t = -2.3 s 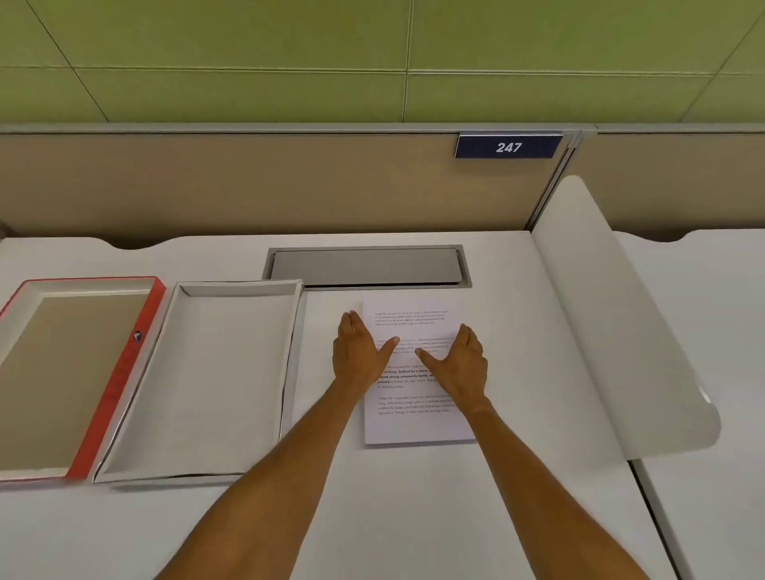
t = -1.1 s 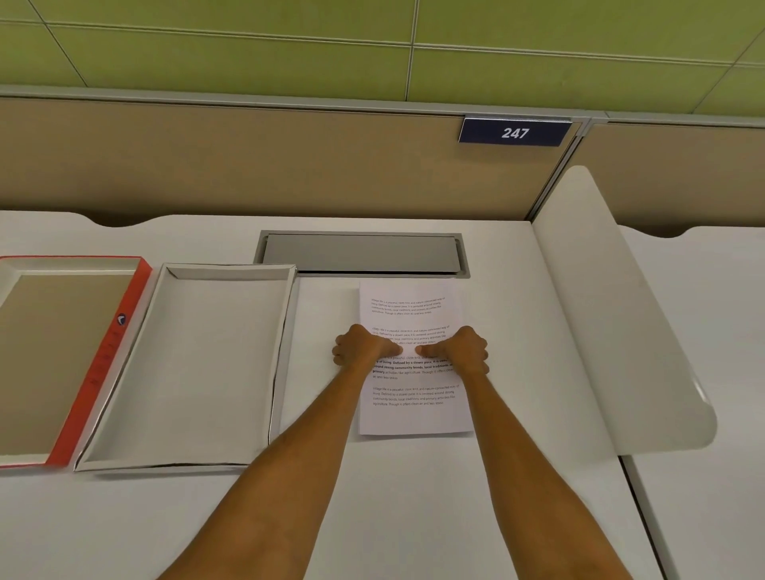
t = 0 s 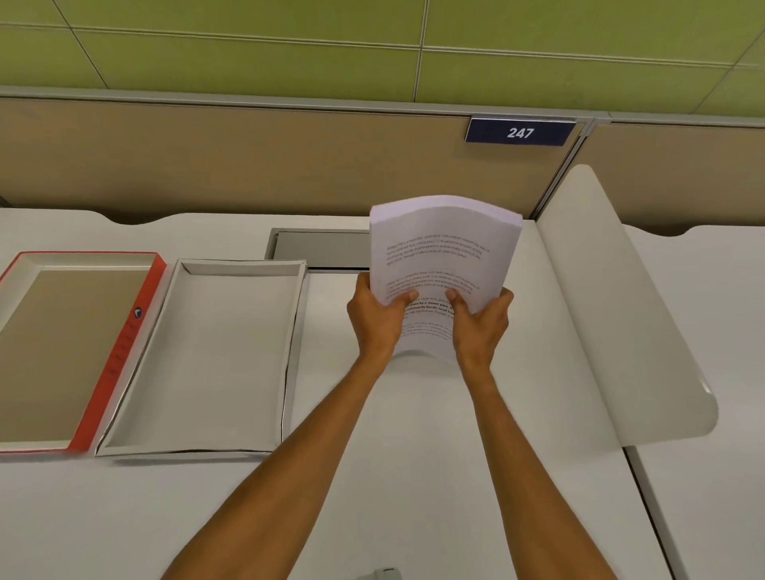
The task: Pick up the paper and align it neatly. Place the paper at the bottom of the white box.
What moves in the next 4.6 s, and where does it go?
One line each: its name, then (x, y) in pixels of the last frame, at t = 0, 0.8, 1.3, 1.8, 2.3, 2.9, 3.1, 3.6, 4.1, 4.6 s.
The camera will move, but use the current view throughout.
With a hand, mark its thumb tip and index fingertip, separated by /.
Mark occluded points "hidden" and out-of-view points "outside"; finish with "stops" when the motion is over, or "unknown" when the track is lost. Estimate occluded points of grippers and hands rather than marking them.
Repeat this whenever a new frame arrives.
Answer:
stack of printed white paper: (435, 277) (436, 299) (434, 298) (431, 295) (398, 301) (275, 311) (233, 317) (200, 334) (203, 345) (203, 346)
left hand: (416, 289)/(384, 270) (414, 310)/(380, 282) (414, 309)/(374, 283) (406, 303)/(375, 283) (378, 289)/(343, 270) (263, 297)/(238, 281) (224, 304)/(203, 291) (190, 327)/(176, 315) (187, 341)/(184, 330) (184, 340)/(178, 330)
right hand: (450, 291)/(485, 287) (444, 312)/(486, 296) (440, 312)/(484, 297) (436, 305)/(477, 302) (412, 292)/(456, 289) (291, 298)/(336, 290) (250, 306)/(296, 297) (215, 322)/(259, 312) (239, 341)/(247, 336) (251, 341)/(251, 340)

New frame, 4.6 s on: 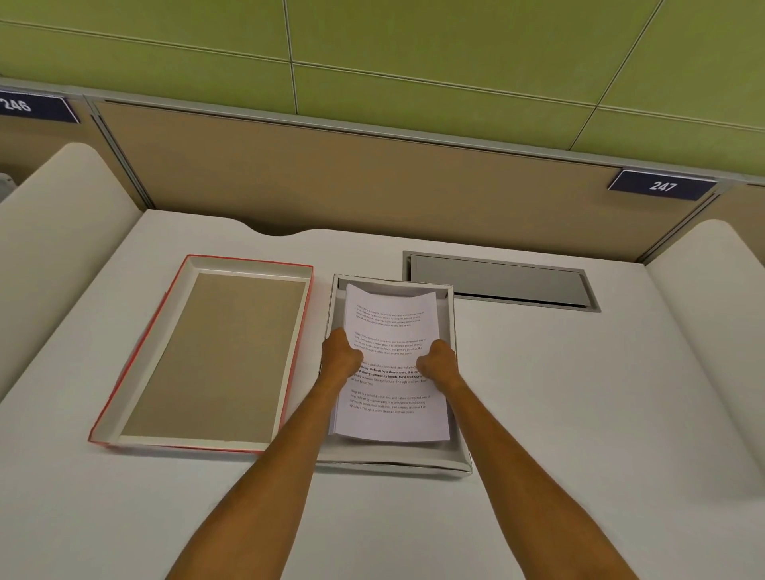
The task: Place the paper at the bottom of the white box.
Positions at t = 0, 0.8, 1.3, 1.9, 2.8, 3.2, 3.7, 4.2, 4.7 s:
left hand: (361, 354)/(357, 344) (359, 359)/(351, 347) (355, 351)/(345, 344) (358, 359)/(349, 352) (397, 434)/(398, 429) (395, 441)/(395, 435) (394, 444)/(395, 437) (393, 414)/(392, 418) (381, 340)/(354, 313)
right hand: (423, 361)/(425, 360) (418, 371)/(431, 362) (423, 373)/(436, 365) (424, 359)/(436, 351) (395, 313)/(386, 292) (391, 311)/(383, 295) (392, 315)/(383, 293) (388, 310)/(383, 285) (377, 300)/(392, 283)

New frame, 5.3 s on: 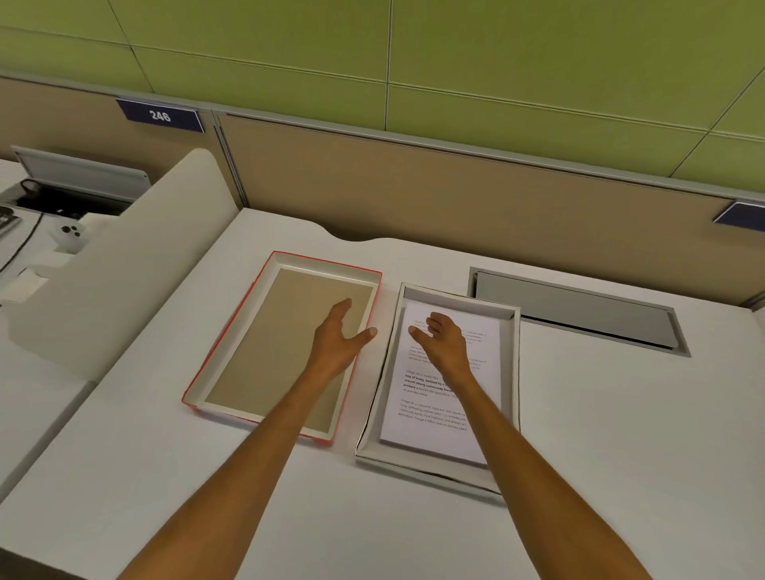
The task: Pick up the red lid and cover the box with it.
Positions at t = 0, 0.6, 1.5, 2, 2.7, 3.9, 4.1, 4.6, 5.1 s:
red box lid: (296, 342) (296, 342) (285, 333) (291, 322) (299, 316) (432, 361) (441, 366) (455, 376) (452, 380)
left hand: (376, 329)/(350, 301) (282, 320)/(261, 297) (215, 330)/(218, 314) (232, 292)/(231, 281) (235, 283)/(240, 282) (359, 339)/(371, 342) (366, 347)/(374, 340) (383, 358)/(380, 336) (385, 362)/(379, 338)
right hand: (411, 328)/(433, 315) (334, 350)/(357, 341) (332, 347)/(345, 339) (241, 258)/(249, 280) (285, 264)/(289, 273) (499, 352)/(497, 365) (509, 360)/(501, 374) (522, 377)/(512, 390) (518, 383)/(509, 392)

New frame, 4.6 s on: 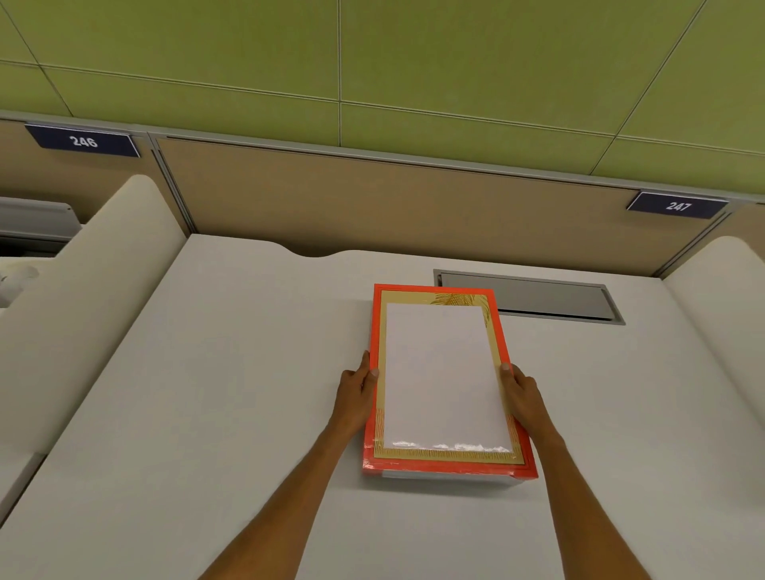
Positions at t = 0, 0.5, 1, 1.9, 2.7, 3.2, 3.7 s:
left hand: (374, 368)/(365, 348) (376, 373)/(365, 350) (394, 366)/(376, 335) (413, 375)/(394, 344) (410, 375)/(395, 346) (408, 376)/(393, 347) (434, 371)/(414, 340)
right hand: (504, 365)/(495, 379) (501, 371)/(492, 381) (489, 371)/(504, 357) (467, 376)/(487, 348) (467, 378)/(488, 349) (466, 380)/(488, 349) (484, 375)/(502, 347)

